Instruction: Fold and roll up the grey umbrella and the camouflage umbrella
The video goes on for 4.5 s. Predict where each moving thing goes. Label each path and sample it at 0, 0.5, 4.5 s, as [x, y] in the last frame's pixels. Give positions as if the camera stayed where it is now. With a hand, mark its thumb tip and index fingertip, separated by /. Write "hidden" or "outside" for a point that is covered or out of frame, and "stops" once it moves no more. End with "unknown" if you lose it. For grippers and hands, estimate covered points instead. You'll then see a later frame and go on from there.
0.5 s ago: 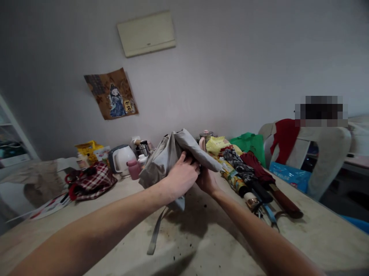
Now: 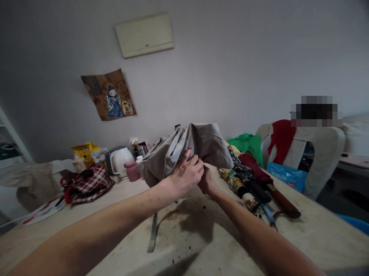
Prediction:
grey umbrella: [186, 152] [185, 152] [196, 150]
left hand: [198, 171]/[200, 168] [195, 171]/[196, 169] [150, 178]/[150, 183]
right hand: [191, 171]/[193, 169] [189, 179]/[189, 174] [191, 176]/[201, 179]

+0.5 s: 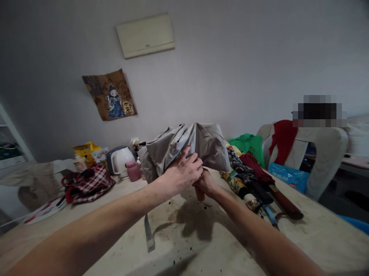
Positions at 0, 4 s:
grey umbrella: [186, 152] [197, 150]
left hand: [196, 171]/[197, 169] [151, 178]/[151, 183]
right hand: [189, 180]/[189, 174] [192, 177]/[202, 179]

